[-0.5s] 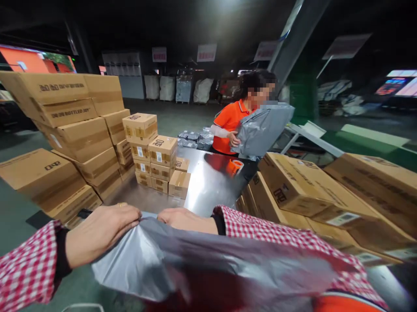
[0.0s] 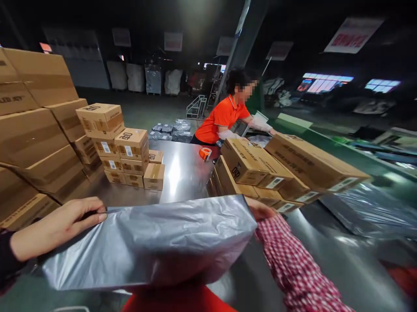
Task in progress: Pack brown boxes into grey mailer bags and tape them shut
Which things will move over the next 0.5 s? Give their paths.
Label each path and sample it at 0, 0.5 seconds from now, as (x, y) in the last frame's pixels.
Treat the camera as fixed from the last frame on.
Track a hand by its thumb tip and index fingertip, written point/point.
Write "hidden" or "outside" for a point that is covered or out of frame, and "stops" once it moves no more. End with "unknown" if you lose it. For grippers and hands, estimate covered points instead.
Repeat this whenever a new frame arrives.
grey mailer bag filled with brown boxes: (160, 243) (153, 259)

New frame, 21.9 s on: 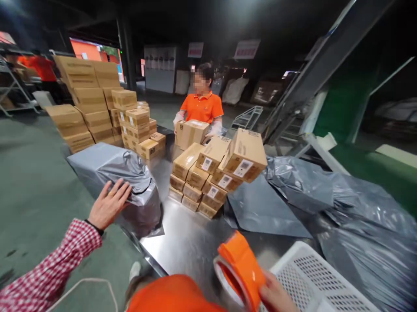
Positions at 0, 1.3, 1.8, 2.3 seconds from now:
grey mailer bag filled with brown boxes: (121, 184) (121, 184) (116, 177) (109, 165)
orange tape dispenser: hidden (130, 194) (137, 176) (133, 174)
left hand: (130, 202)/(134, 189) (105, 166)/(107, 176) unknown

